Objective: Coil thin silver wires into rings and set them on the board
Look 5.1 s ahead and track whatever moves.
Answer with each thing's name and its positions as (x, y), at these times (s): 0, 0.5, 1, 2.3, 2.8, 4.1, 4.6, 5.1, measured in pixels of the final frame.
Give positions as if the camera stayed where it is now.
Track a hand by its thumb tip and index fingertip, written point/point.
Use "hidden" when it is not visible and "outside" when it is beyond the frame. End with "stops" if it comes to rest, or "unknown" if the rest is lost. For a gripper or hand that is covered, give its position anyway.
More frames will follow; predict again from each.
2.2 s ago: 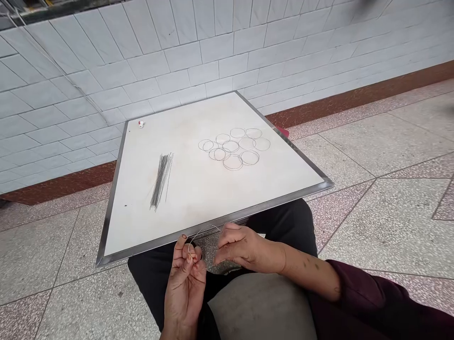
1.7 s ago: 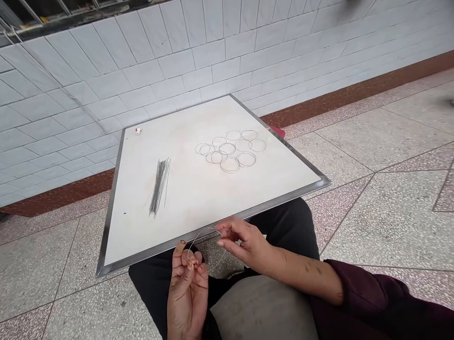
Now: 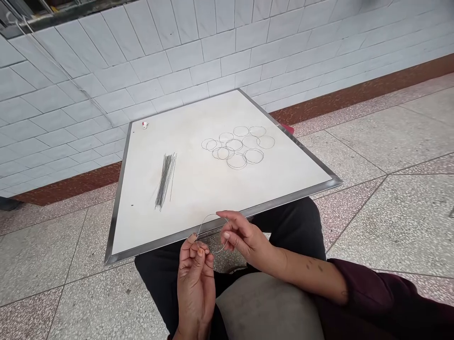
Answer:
thin silver wire loop: (214, 233) (212, 233) (214, 237) (231, 263) (232, 268) (232, 266) (231, 269) (228, 268)
left hand: (202, 247)/(193, 237) (204, 250)/(196, 239) (204, 250)/(198, 243) (215, 256)/(211, 246) (220, 259)/(214, 241) (216, 247)/(214, 232) (217, 248)/(211, 232) (217, 244)/(210, 229)
right hand: (225, 236)/(217, 217) (229, 228)/(220, 215) (227, 234)/(219, 210) (224, 248)/(214, 255) (223, 262)/(218, 261) (224, 247)/(223, 252) (223, 250)/(219, 253) (223, 248)/(217, 251)

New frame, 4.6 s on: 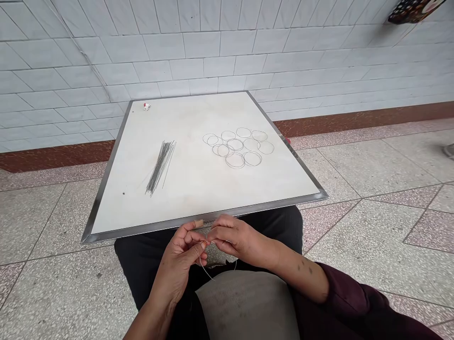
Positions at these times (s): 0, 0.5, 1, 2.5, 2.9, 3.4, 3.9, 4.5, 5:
thin silver wire loop: (219, 261) (216, 259) (218, 256) (223, 240) (223, 241) (224, 242) (224, 244) stops
left hand: (208, 238)/(203, 223) (209, 234)/(202, 220) (211, 232)/(204, 220) (210, 224)/(205, 212) (209, 226)/(206, 214) (211, 227)/(206, 215) (211, 231)/(206, 220) (214, 235)/(214, 226) (217, 237)/(217, 236)
right hand: (214, 241)/(208, 244) (213, 239)/(207, 242) (213, 239)/(209, 241) (226, 224)/(217, 223) (226, 226)/(217, 227) (225, 226)/(217, 228) (226, 227)/(217, 229) (224, 233)/(214, 229) (218, 241)/(214, 234)

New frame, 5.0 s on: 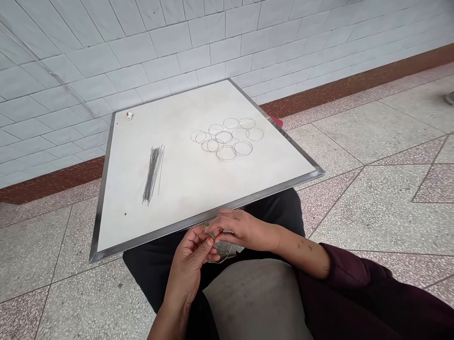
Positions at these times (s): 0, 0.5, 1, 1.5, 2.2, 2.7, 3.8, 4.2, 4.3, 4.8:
thin silver wire loop: (219, 246) (222, 244) (223, 244) (223, 246) (217, 238) (204, 227) (213, 225) (218, 233) (217, 237) (217, 240)
left hand: (212, 237)/(213, 237) (210, 237)/(207, 227) (212, 237)/(208, 221) (210, 236)/(206, 220) (203, 234)/(197, 220) (191, 234)/(181, 225) (203, 235)/(199, 228) (198, 234)/(200, 226) (200, 230)/(198, 223) (204, 229)/(198, 225)
right hand: (213, 242)/(209, 235) (216, 237)/(211, 234) (214, 236)/(209, 237) (213, 235)/(207, 236) (210, 236)/(205, 218) (213, 215)/(211, 214) (213, 208)/(210, 205) (213, 215)/(212, 216) (211, 219)/(210, 221) (210, 226)/(206, 226)

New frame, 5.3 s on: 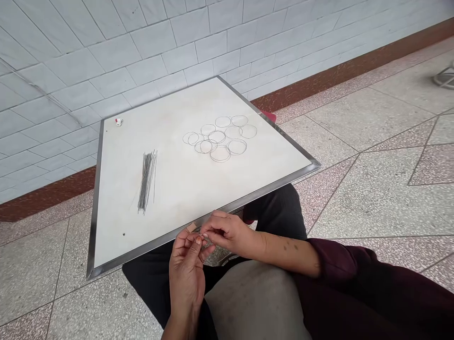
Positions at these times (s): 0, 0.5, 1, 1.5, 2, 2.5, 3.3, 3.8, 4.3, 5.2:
thin silver wire loop: (216, 248) (216, 247) (216, 246) (216, 246) (216, 245) (215, 245) (211, 244) (211, 248) (211, 232) (208, 232)
left hand: (200, 238)/(195, 231) (199, 238)/(192, 231) (199, 238)/(194, 233) (201, 238)/(193, 231) (201, 237)/(194, 232) (201, 236)/(195, 232) (194, 238)/(188, 232) (192, 238)/(192, 231) (216, 260)/(210, 247) (210, 255)/(210, 246)
right hand: (206, 236)/(201, 235) (206, 235)/(201, 237) (205, 234)/(201, 237) (205, 233)/(201, 238) (204, 233)/(200, 236) (203, 233)/(199, 235) (204, 232)/(202, 224) (205, 230)/(205, 231) (209, 215)/(210, 216) (208, 214)/(208, 215)

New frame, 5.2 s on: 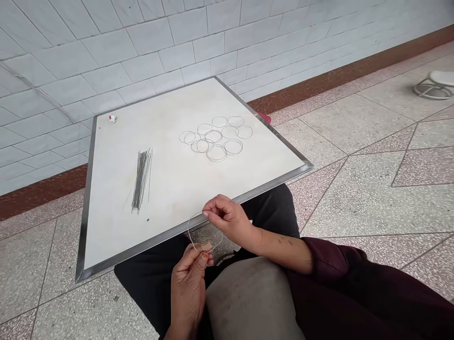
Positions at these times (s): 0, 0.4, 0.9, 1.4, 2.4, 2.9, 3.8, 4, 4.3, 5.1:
thin silver wire loop: (205, 231) (191, 229) (186, 230) stops
left hand: (207, 254)/(206, 245) (187, 247)/(191, 246) (183, 253)/(186, 245) (183, 252)/(184, 242) (185, 250)/(185, 241) (184, 251)/(186, 245) (176, 248)/(180, 244) (176, 249)/(179, 246) (178, 247)/(180, 245) (182, 248)/(185, 243)
right hand: (204, 213)/(204, 214) (202, 222)/(198, 216) (195, 242)/(201, 236) (193, 240)/(200, 235) (191, 240)/(199, 237) (189, 246)/(197, 242) (194, 254)/(193, 244) (193, 253)/(193, 248) (192, 247)/(192, 249) (192, 254)/(190, 254)

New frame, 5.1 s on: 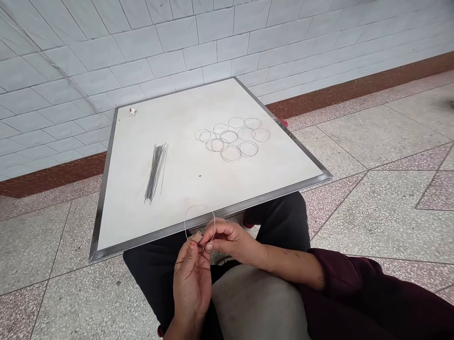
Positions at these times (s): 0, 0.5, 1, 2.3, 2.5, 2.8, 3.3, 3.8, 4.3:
right hand: (205, 248)/(203, 247) (206, 247)/(203, 245) (205, 246)/(204, 247) (216, 230)/(216, 220) (217, 227)/(213, 212) (217, 229)/(211, 212) (217, 225)/(208, 210) (220, 224)/(208, 211) (221, 221)/(210, 215)

